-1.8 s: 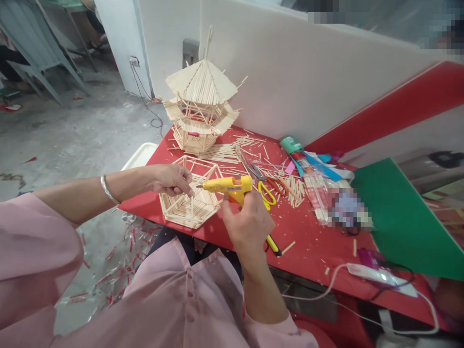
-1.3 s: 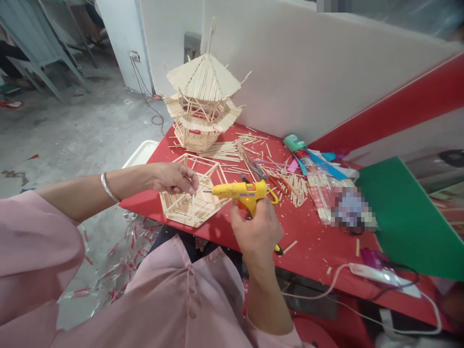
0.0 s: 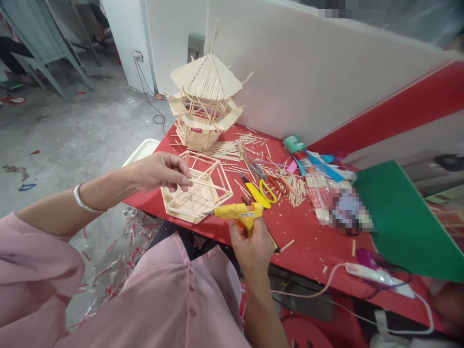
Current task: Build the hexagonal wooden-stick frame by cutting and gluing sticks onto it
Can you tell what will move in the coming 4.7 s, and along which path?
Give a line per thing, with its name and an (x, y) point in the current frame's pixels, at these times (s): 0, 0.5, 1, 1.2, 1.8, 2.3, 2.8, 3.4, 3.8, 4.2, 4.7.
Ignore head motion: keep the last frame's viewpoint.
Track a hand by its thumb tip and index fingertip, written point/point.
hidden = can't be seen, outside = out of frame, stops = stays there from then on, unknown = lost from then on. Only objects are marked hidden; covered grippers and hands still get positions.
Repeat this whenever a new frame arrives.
yellow hot glue gun: (242, 213) (241, 211) (241, 212) (240, 213) (240, 218) (233, 231) (227, 227) (233, 223) (235, 223) (233, 223) (240, 182)
thin wooden stick: (191, 180) (202, 178) (193, 158) (193, 162) (185, 223) (169, 216) (153, 210) (152, 211) (158, 208) (166, 215) (164, 190)
left hand: (191, 183)/(188, 178) (189, 185)/(192, 182) (193, 176)/(186, 175) (192, 179)/(186, 177) (187, 228)/(189, 230) (176, 216)/(178, 217) (161, 214)/(162, 219) (162, 213)/(165, 210) (166, 208)/(168, 208) (173, 215)/(175, 213) (170, 192)/(171, 190)
right hand: (237, 220)/(244, 227) (234, 219)/(242, 227) (233, 219)/(241, 227) (232, 219)/(240, 227) (227, 222)/(237, 229) (223, 227)/(228, 231) (219, 225)/(223, 227) (227, 223)/(230, 223) (230, 226)/(233, 224) (228, 225)/(232, 228) (226, 192)/(245, 194)

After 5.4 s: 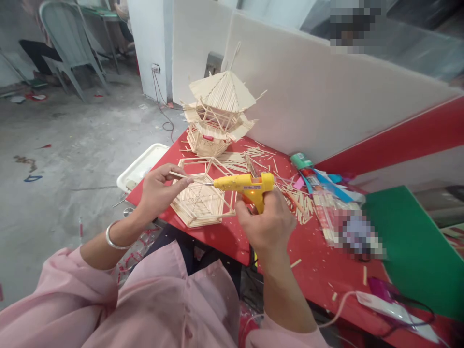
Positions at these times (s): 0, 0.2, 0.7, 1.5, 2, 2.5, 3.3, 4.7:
yellow hot glue gun: (248, 185) (253, 186) (256, 193) (255, 193) (255, 192) (254, 194) (319, 243) (287, 232)
thin wooden stick: (184, 177) (182, 177) (183, 181) (184, 182) (183, 182) (182, 182) (179, 180) (198, 196)
left hand: (192, 179)/(187, 178) (192, 180)/(184, 179) (193, 184)/(185, 182) (191, 185)/(183, 183) (192, 185)/(184, 184) (191, 184)/(183, 183) (192, 186)/(189, 182) (189, 203)/(193, 204)
right hand: (243, 195)/(255, 199) (246, 197)/(256, 203) (250, 202)/(259, 209) (251, 204)/(258, 210) (252, 204)/(259, 211) (252, 205)/(258, 212) (310, 241)/(304, 255) (214, 196)/(207, 197)

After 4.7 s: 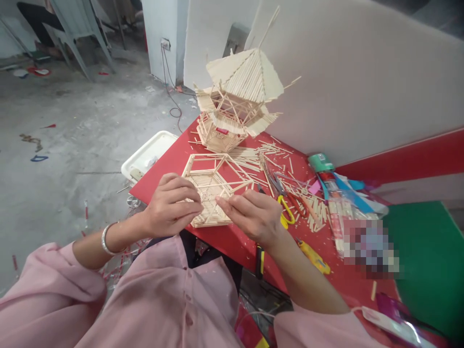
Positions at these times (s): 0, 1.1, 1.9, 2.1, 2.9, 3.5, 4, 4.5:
thin wooden stick: (208, 201) (211, 210) (208, 210) (209, 210) (208, 211) (208, 210) (209, 210) (215, 220)
left hand: (198, 209)/(203, 211) (206, 218)/(205, 220) stops
right hand: (226, 202)/(219, 202) (223, 201)/(217, 199) (218, 200)/(212, 198) (218, 200)/(213, 198) (218, 200)/(213, 198) (220, 200)/(213, 197) (221, 201)/(213, 198) (229, 214)/(219, 207)

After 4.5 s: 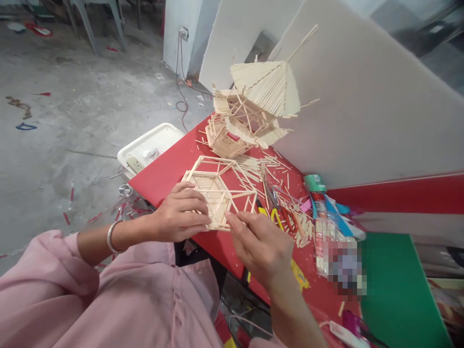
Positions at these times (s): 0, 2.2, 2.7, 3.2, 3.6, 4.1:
yellow hot glue gun: (299, 276) (299, 276) (299, 276) (299, 276) (298, 273) outside
thin wooden stick: (219, 226) (238, 192) (289, 233) (271, 269) (259, 279) outside
right hand: (233, 223)/(225, 214) (246, 206)/(245, 208) (288, 229)/(283, 233) (297, 283)/(296, 264) (293, 285)/(300, 279) outside

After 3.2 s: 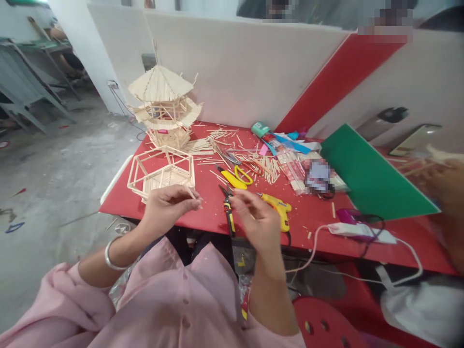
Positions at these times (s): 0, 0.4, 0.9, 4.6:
yellow hot glue gun: (278, 208) (277, 205) (303, 253) hidden
thin wooden stick: (194, 198) (197, 212) (178, 248) (180, 191)
left hand: (201, 202)/(199, 203) (200, 209)/(202, 207) (176, 243)/(169, 234) (183, 207)/(189, 209)
right hand: (236, 202)/(235, 191) (277, 217)/(283, 210) (278, 266)/(289, 262) unknown

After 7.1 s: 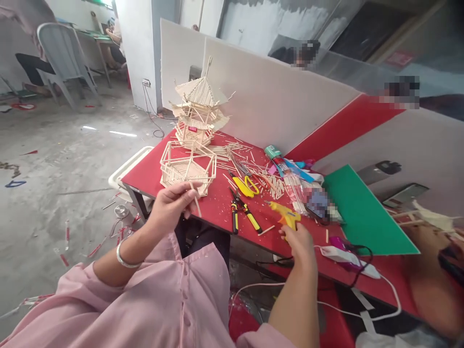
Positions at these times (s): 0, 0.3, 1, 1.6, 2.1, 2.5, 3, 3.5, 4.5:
yellow hot glue gun: (286, 215) (285, 180) (246, 169) (245, 170) (243, 171) (236, 172) (222, 172) (218, 171) (217, 171)
hexagonal wooden-stick frame: (188, 170) (188, 170) (188, 170) (188, 170) (188, 169) (189, 169) (191, 168) (189, 168) (183, 157)
thin wooden stick: (196, 200) (164, 164) (205, 198) (204, 199) (200, 195) (199, 200) (194, 199) (190, 200) (164, 166)
left hand: (199, 189)/(201, 183) (168, 158)/(166, 163) (208, 186)/(208, 193) (208, 186)/(209, 193) (205, 190)/(207, 194) (199, 198)/(201, 201) (194, 196)/(196, 202) (191, 199)/(193, 203) (169, 162)/(167, 170)
right hand: (284, 219)/(282, 219) (266, 190)/(274, 191) (244, 176)/(254, 172) (242, 176)/(253, 175) (240, 178)/(251, 177) (235, 179)/(246, 173) (222, 180)/(230, 170) (217, 179)/(227, 172) (215, 179)/(227, 172)

